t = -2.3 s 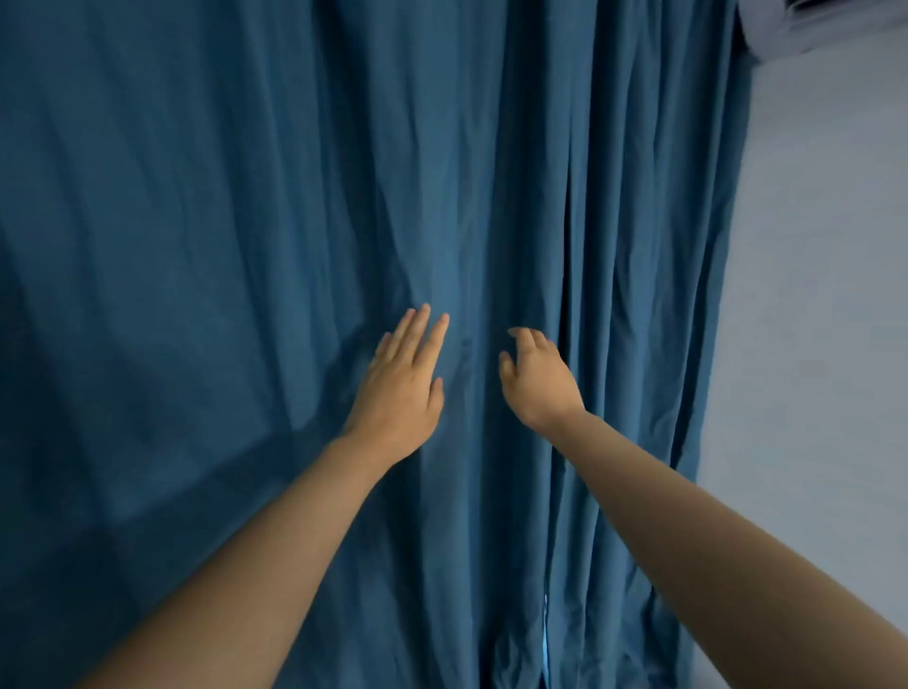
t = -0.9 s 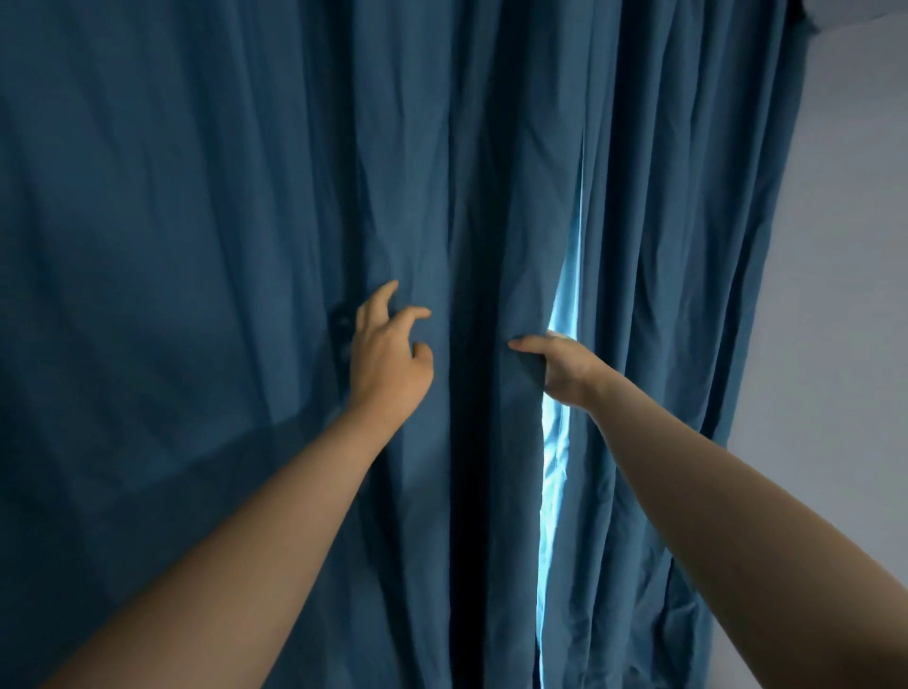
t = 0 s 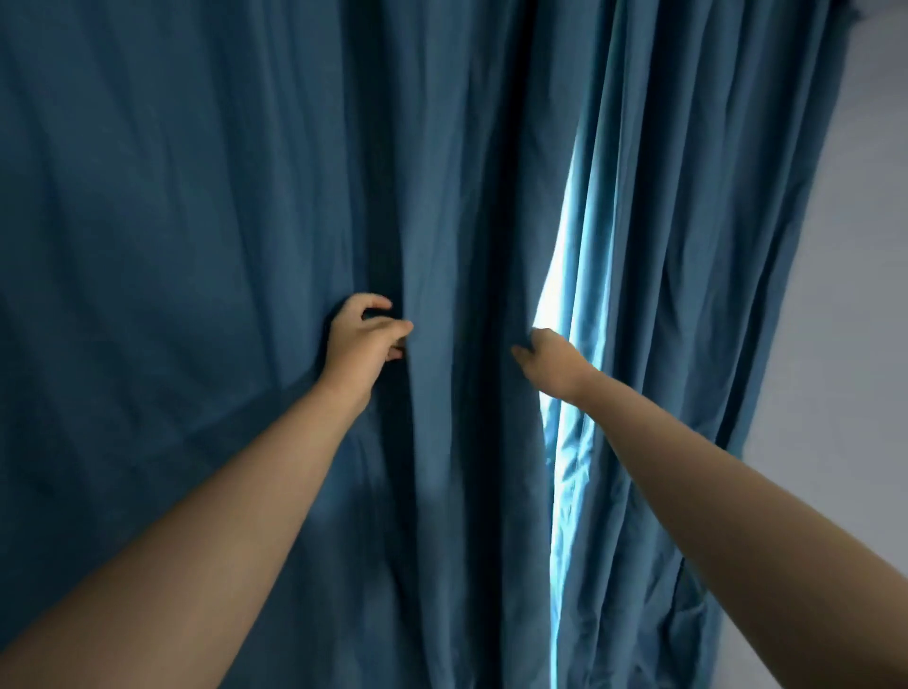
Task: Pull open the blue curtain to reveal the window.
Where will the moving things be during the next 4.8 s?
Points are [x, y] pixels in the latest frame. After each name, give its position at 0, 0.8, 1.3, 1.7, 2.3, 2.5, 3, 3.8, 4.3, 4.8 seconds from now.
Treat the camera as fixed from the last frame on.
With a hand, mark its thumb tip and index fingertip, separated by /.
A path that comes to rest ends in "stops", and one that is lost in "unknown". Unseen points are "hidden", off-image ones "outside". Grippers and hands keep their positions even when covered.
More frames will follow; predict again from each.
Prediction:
blue curtain panel: [277, 341] [199, 350] [123, 370] [29, 381] outside outside outside outside outside outside
left hand: [405, 325]/[396, 307] [330, 331]/[269, 272] [307, 321]/[301, 339] [247, 324]/[287, 327] [30, 318]/[106, 322] outside/[8, 321] outside outside outside outside
right hand: [519, 346]/[534, 358] [474, 373]/[460, 374] [392, 415]/[385, 374] [287, 408]/[318, 369] [253, 387]/[275, 398] [244, 408]/[239, 399] [106, 438]/[111, 415] [89, 441]/[107, 413] [99, 429]/[98, 425] [122, 453]/[112, 434]

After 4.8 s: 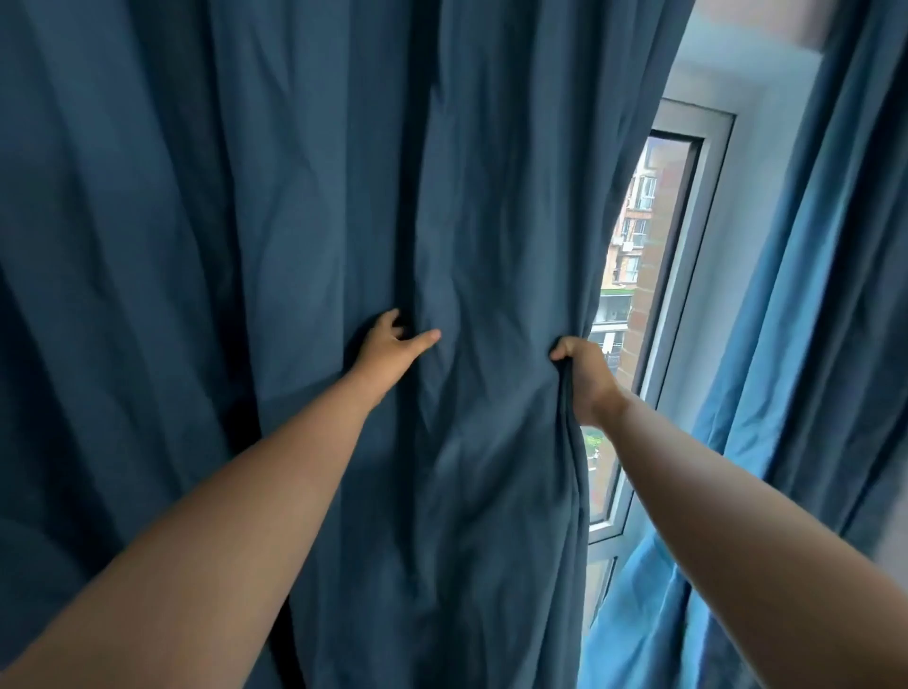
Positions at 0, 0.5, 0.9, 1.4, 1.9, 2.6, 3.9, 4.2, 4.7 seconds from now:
blue curtain panel: [298, 341] [313, 338] [270, 334] [236, 331] [191, 332] [127, 310] [160, 297] [128, 272] [62, 257]
left hand: [438, 334]/[407, 315] [449, 345]/[458, 345] [443, 313]/[472, 305] [357, 327]/[381, 318] [308, 312]/[313, 306] [272, 261]/[346, 312] [163, 314]/[159, 311] [174, 299]/[159, 319] [107, 300]/[112, 293]
right hand: [551, 364]/[529, 355] [553, 381]/[546, 362] [439, 412]/[467, 374] [487, 380]/[487, 364] [473, 387]/[465, 362] [292, 427]/[332, 386] [344, 403]/[349, 355] [320, 400]/[310, 370] [183, 430]/[200, 387]

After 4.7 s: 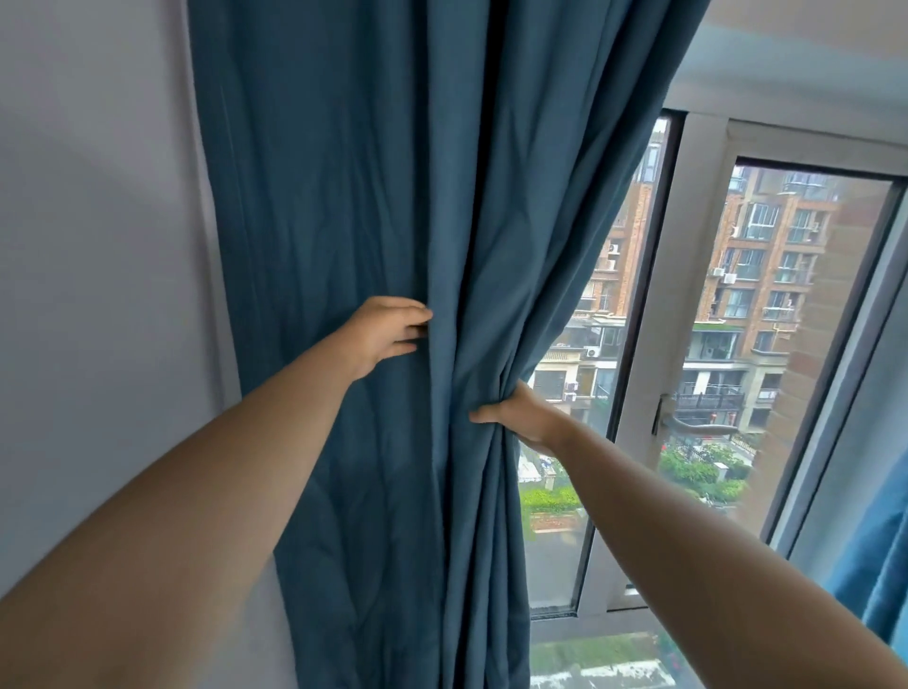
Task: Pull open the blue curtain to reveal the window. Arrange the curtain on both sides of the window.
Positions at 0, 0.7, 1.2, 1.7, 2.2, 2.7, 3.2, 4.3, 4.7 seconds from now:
blue curtain panel: [404, 284] [373, 314] [315, 306] [367, 309] [369, 294] [252, 261] [274, 286] [333, 317] [333, 317]
left hand: [433, 318]/[437, 313] [288, 324]/[232, 287] [216, 309]/[238, 316] [250, 304]/[253, 332] [279, 282]/[298, 283] [160, 259]/[213, 263] [215, 274]/[241, 281] [425, 316]/[438, 238] [538, 357]/[536, 302]
right hand: [466, 423]/[467, 390] [438, 388]/[435, 367] [353, 390]/[340, 382] [439, 271]/[450, 287] [427, 266]/[424, 262] [281, 283]/[271, 252] [321, 327]/[307, 297] [499, 311]/[483, 333] [616, 347]/[596, 367]

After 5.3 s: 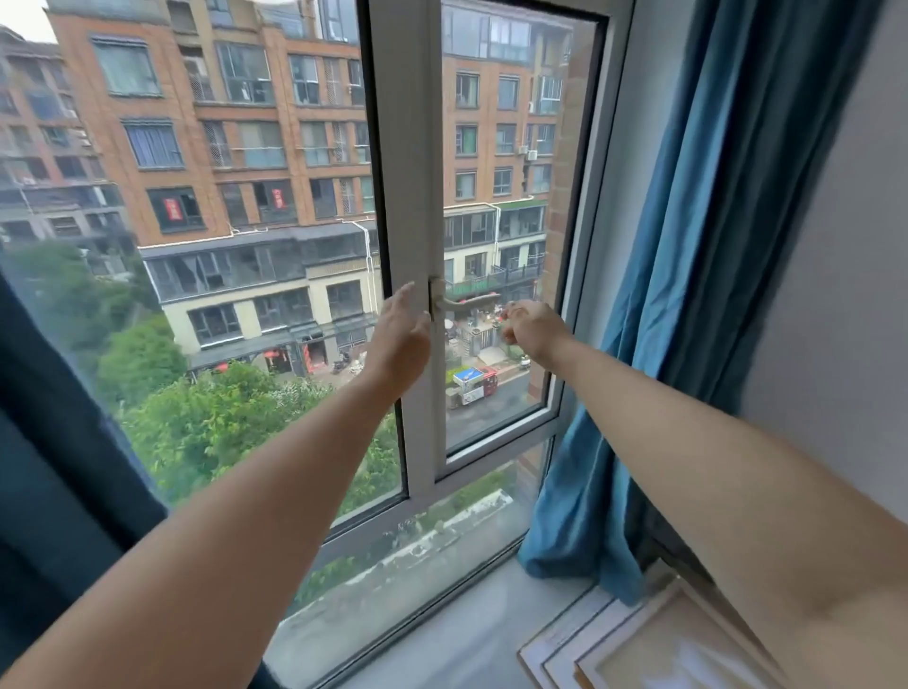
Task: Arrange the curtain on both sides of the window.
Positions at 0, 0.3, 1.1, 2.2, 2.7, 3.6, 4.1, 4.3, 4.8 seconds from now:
blue curtain panel: [695, 284] [695, 284] [695, 284] [695, 284] [695, 284] [774, 177] [787, 174] [787, 173] [770, 178]
left hand: [422, 312]/[411, 280] [507, 324]/[500, 305] [620, 281]/[614, 275] [614, 228]/[610, 221] [632, 211]/[626, 206] [662, 197]/[675, 203] [680, 207]/[678, 206] [678, 194]/[691, 188] [671, 175]/[686, 175]
right hand: [508, 307]/[498, 329] [573, 333]/[564, 338] [697, 290]/[680, 289] [697, 229]/[708, 217] [702, 208]/[733, 183] [709, 217]/[708, 213] [726, 231]/[722, 223] [710, 244]/[702, 226] [680, 229]/[674, 229]

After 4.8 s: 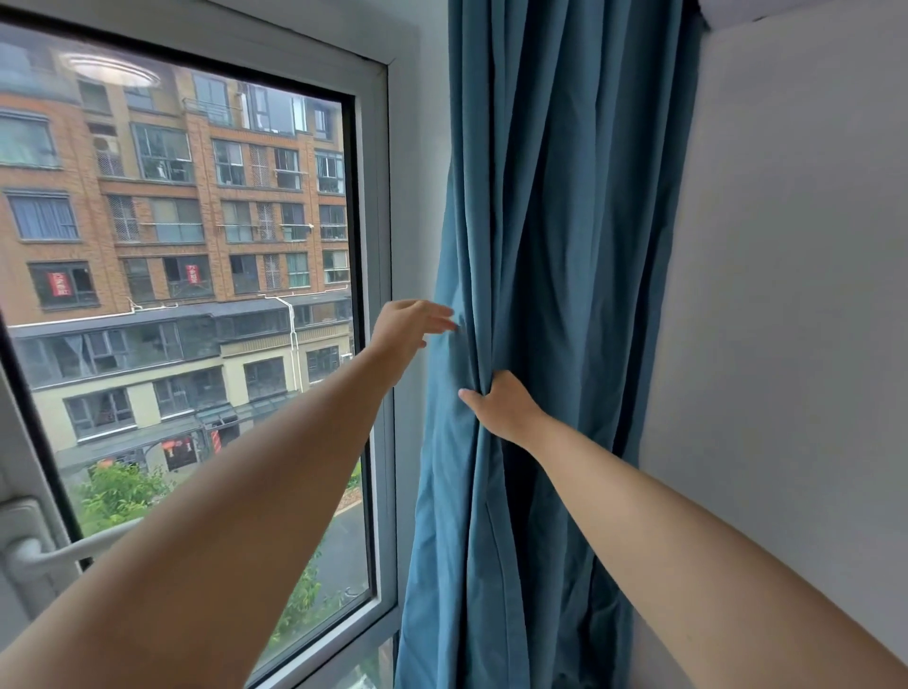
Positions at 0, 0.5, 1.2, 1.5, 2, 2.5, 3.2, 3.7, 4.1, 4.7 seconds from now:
blue curtain panel: [542, 341] [546, 334] [556, 333] [564, 309] [592, 297] [595, 301] [611, 289] [597, 287] [609, 281] [591, 303]
left hand: [435, 312]/[456, 313] [422, 308]/[445, 323] [475, 322]/[466, 339] [476, 323]/[460, 337] [480, 326]/[489, 315] [482, 335]/[492, 316] [484, 316]/[496, 300] [478, 308]/[503, 309] [476, 305]/[496, 307] [484, 314]/[505, 313]
right hand: [463, 389]/[459, 386] [500, 386]/[506, 376] [503, 399]/[512, 365] [473, 393]/[489, 368] [532, 384]/[538, 325] [552, 355]/[538, 310] [541, 340]/[564, 295] [556, 336]/[541, 277] [620, 304]/[618, 265] [565, 345]/[561, 315]

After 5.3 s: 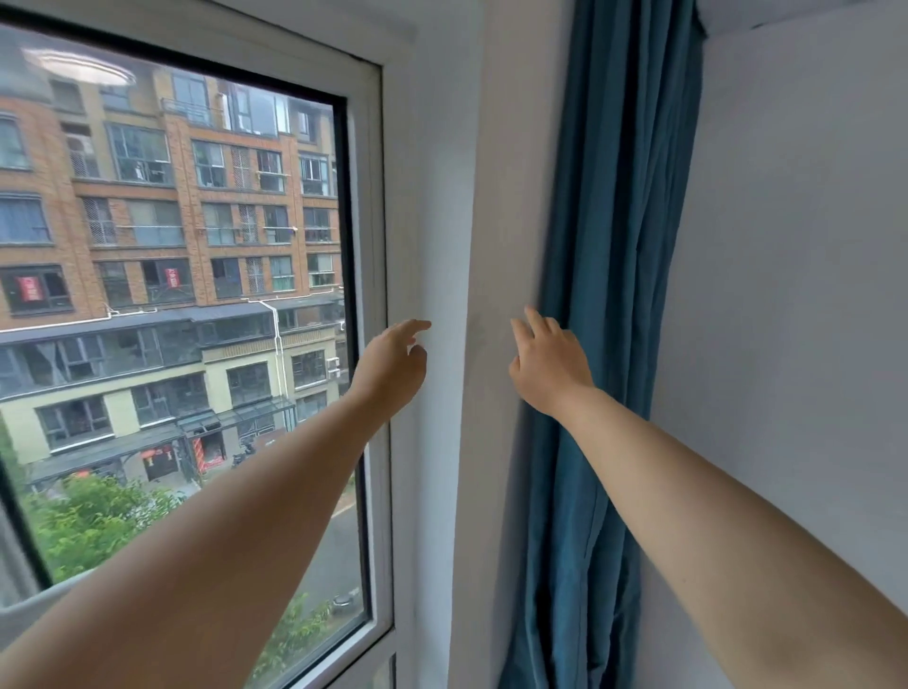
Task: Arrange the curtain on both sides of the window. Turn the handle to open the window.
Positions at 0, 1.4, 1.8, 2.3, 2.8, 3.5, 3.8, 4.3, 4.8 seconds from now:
left hand: [410, 343]/[428, 318] outside outside outside outside outside outside outside outside
right hand: [524, 350]/[520, 317] outside outside outside/[53, 579] outside/[59, 617] outside outside outside/[1, 682] outside

